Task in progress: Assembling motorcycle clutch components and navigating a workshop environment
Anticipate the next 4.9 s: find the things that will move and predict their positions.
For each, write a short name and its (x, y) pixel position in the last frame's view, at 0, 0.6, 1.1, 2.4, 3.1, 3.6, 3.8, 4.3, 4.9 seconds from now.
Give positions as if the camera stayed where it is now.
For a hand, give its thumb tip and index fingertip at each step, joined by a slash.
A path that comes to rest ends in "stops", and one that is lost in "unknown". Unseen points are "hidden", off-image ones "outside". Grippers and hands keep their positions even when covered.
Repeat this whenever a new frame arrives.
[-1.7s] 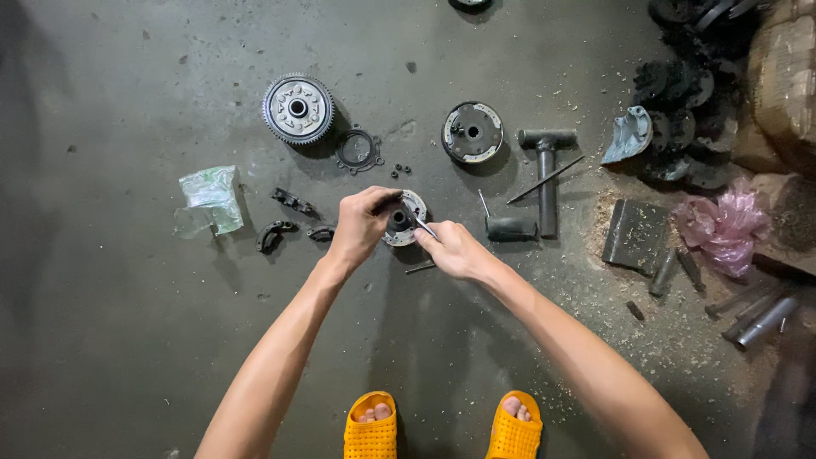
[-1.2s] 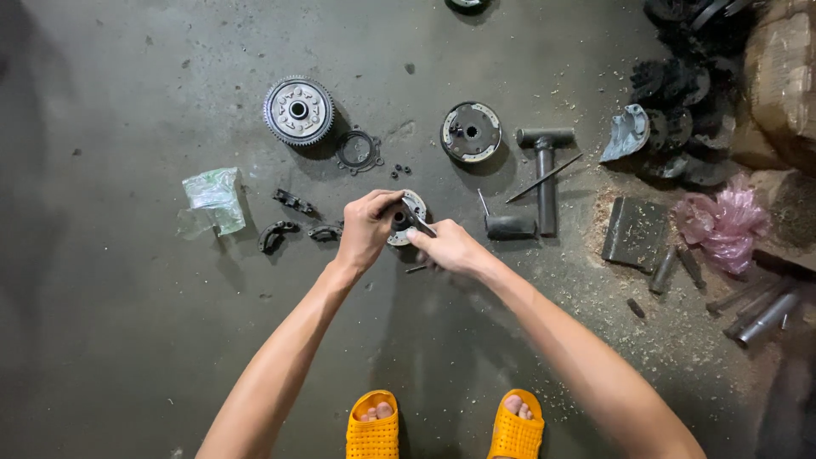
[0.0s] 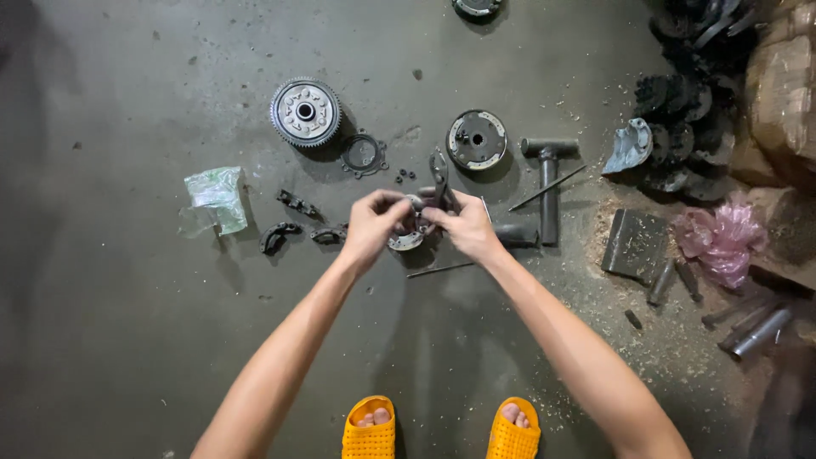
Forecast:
round three-shoe centrifugal clutch assembly: (407, 224) (400, 219) (407, 218) (405, 220) (408, 206) (408, 205) (405, 211) stops
dark metal pliers: (441, 185) (429, 190) (459, 204) (439, 229) (463, 221) (449, 222) (455, 230) (466, 212) (444, 200)
small dark clutch spring: hidden (363, 218) (363, 218) (363, 218) (368, 206) (396, 227) (396, 224) (419, 221) hidden
left hand: (408, 203)/(405, 197) (386, 240)/(386, 237) (413, 240)/(413, 232) (402, 253)/(376, 230) (376, 215)/(371, 205) (392, 233)/(389, 223) (396, 230)/(390, 226) (418, 227)/(415, 224) (419, 223)/(416, 221)
right hand: (424, 208)/(424, 203) (423, 205)/(427, 202) (466, 211)/(460, 202) (431, 213)/(425, 209) (447, 223)/(445, 223) (438, 217)/(429, 191) (449, 224)/(436, 206) (456, 207)/(447, 199) (435, 187)/(434, 195)

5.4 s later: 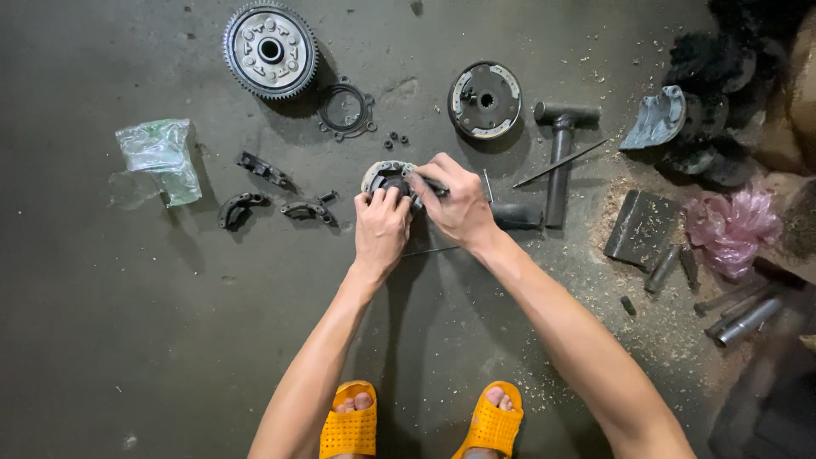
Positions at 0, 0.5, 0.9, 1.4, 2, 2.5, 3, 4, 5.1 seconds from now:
dark metal pliers: (431, 187) (432, 192) (449, 171) (450, 203) (416, 196) (447, 260) (439, 203) (424, 207) (440, 210)
thin metal hook rod: (436, 250) (436, 250) (436, 250) (436, 250) (436, 250) (458, 261) (431, 211) (419, 215) (437, 255)
left hand: (410, 209)/(406, 205) (409, 205)/(408, 203) (396, 210)/(379, 195) (409, 233)/(368, 170) (413, 216)/(370, 169) (415, 217)/(361, 173) (389, 205)/(394, 200) (395, 196)/(398, 197) (417, 223)/(413, 215)
right hand: (413, 174)/(414, 175) (416, 180)/(417, 181) (435, 172)/(429, 157) (440, 189)/(440, 200) (398, 194)/(400, 196) (447, 256)/(446, 248) (451, 216)/(455, 206) (435, 219)/(440, 207) (421, 231)/(420, 213)

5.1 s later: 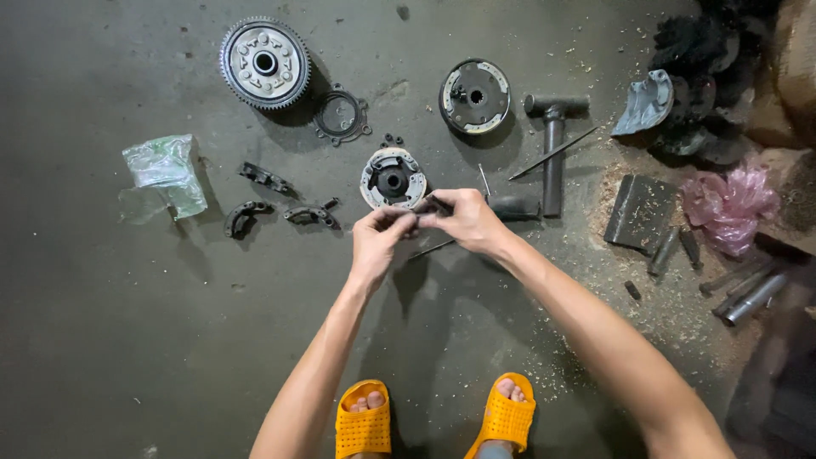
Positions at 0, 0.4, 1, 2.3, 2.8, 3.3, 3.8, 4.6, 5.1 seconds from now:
dark metal pliers: (437, 205) (438, 202) (451, 170) (428, 151) (452, 173) (437, 197) (447, 195) (478, 169) (443, 168)
small dark clutch spring: (330, 203) (330, 203) (330, 203) (330, 203) (370, 202) (410, 202) (418, 211) hidden hidden
left hand: (416, 219)/(411, 211) (403, 229)/(405, 220) (384, 198)/(393, 198) (427, 207)/(380, 150) (340, 204)/(331, 184) (411, 211)/(408, 198) (417, 219)/(419, 212) (404, 191)/(406, 190) (389, 188)/(391, 176)
right hand: (420, 226)/(418, 209) (424, 218)/(426, 211) (444, 160)/(446, 187) (427, 143)/(428, 159) (445, 165)/(456, 195) (415, 220)/(415, 200) (424, 213)/(431, 203) (471, 150)/(458, 176) (421, 164)/(422, 171)

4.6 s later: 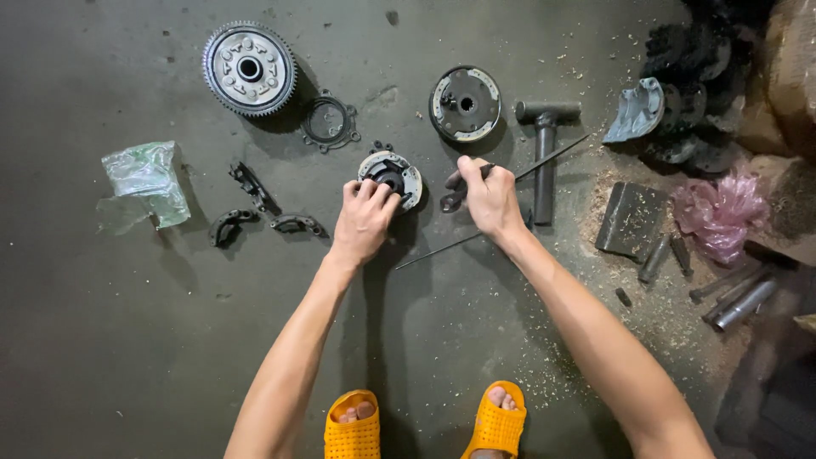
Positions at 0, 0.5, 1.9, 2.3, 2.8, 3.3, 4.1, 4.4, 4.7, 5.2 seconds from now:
round three-shoe centrifugal clutch assembly: (390, 181) (388, 183) (394, 199) (394, 218) (405, 213) (404, 216) (407, 220) (409, 226) stops
dark metal pliers: (464, 186) (429, 190) (456, 214) stops
thin metal hook rod: (440, 250) (440, 250) hidden (408, 214) (405, 221) (403, 223) (401, 236) (401, 243) (403, 246) (407, 248)
left hand: (393, 201)/(395, 200) (376, 198)/(379, 186) (391, 239)/(386, 170) (398, 254)/(362, 204) (394, 248)/(368, 220) (402, 236)/(378, 194) (394, 234)/(378, 201) (391, 235)/(383, 202) (388, 237)/(388, 205) (386, 239)/(392, 201)
right hand: (459, 161)/(447, 187) (408, 176)/(410, 183) (442, 283)/(442, 274) (440, 218)/(443, 216) (438, 223)/(445, 223) (434, 217)/(442, 220) (424, 245)/(426, 250) (419, 255)/(418, 260) (418, 258)/(418, 259) (422, 255)/(423, 253)

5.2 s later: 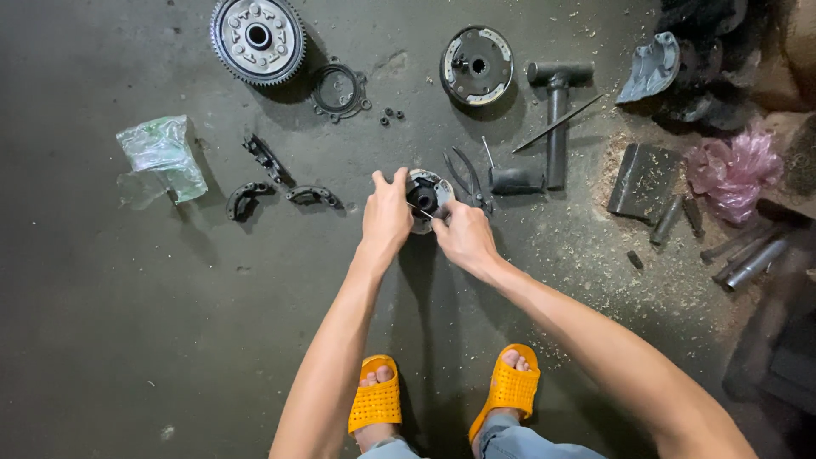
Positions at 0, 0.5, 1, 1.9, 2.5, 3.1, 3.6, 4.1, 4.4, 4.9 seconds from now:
right hand: (436, 223)/(437, 221) (430, 235)/(431, 230) (433, 231)/(436, 234) (421, 231)/(419, 235) (426, 223)/(425, 227) (439, 227)/(435, 217) (432, 225)/(435, 222) (431, 224)/(434, 225) (428, 231)/(429, 233) (424, 234)/(424, 235)

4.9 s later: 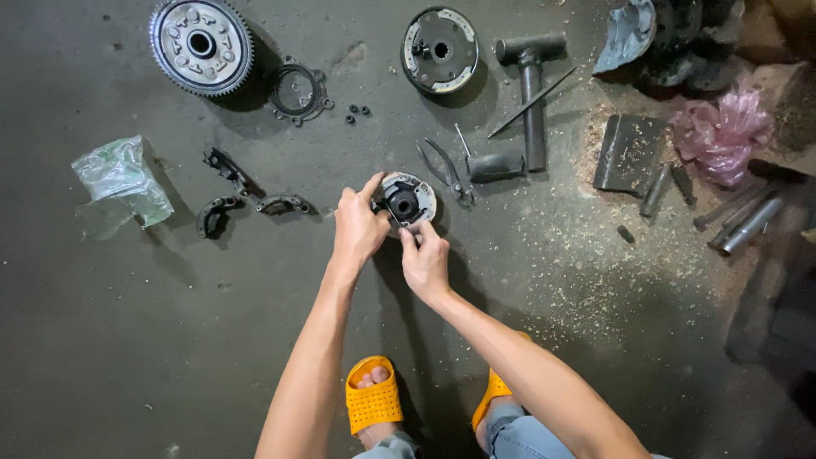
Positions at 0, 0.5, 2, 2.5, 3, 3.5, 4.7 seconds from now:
round three-shoe centrifugal clutch assembly: (403, 204) (405, 203) (386, 184) (386, 189) (389, 187) (392, 189) (384, 205)
thin metal hook rod: (395, 217) (395, 215) (403, 182) (384, 194) (386, 199) (388, 204) hidden
left hand: (385, 215)/(383, 174) (383, 213)/(383, 177) (394, 223)/(354, 185) (384, 211)/(358, 172) (384, 209)/(359, 169) (375, 203)/(361, 165) (366, 190)/(370, 179)
right hand: (403, 233)/(403, 234) (402, 227)/(404, 230) (425, 184)/(428, 186) (402, 192)/(416, 189) (405, 200)/(413, 199) (403, 212)/(404, 214) (386, 184)/(389, 191)

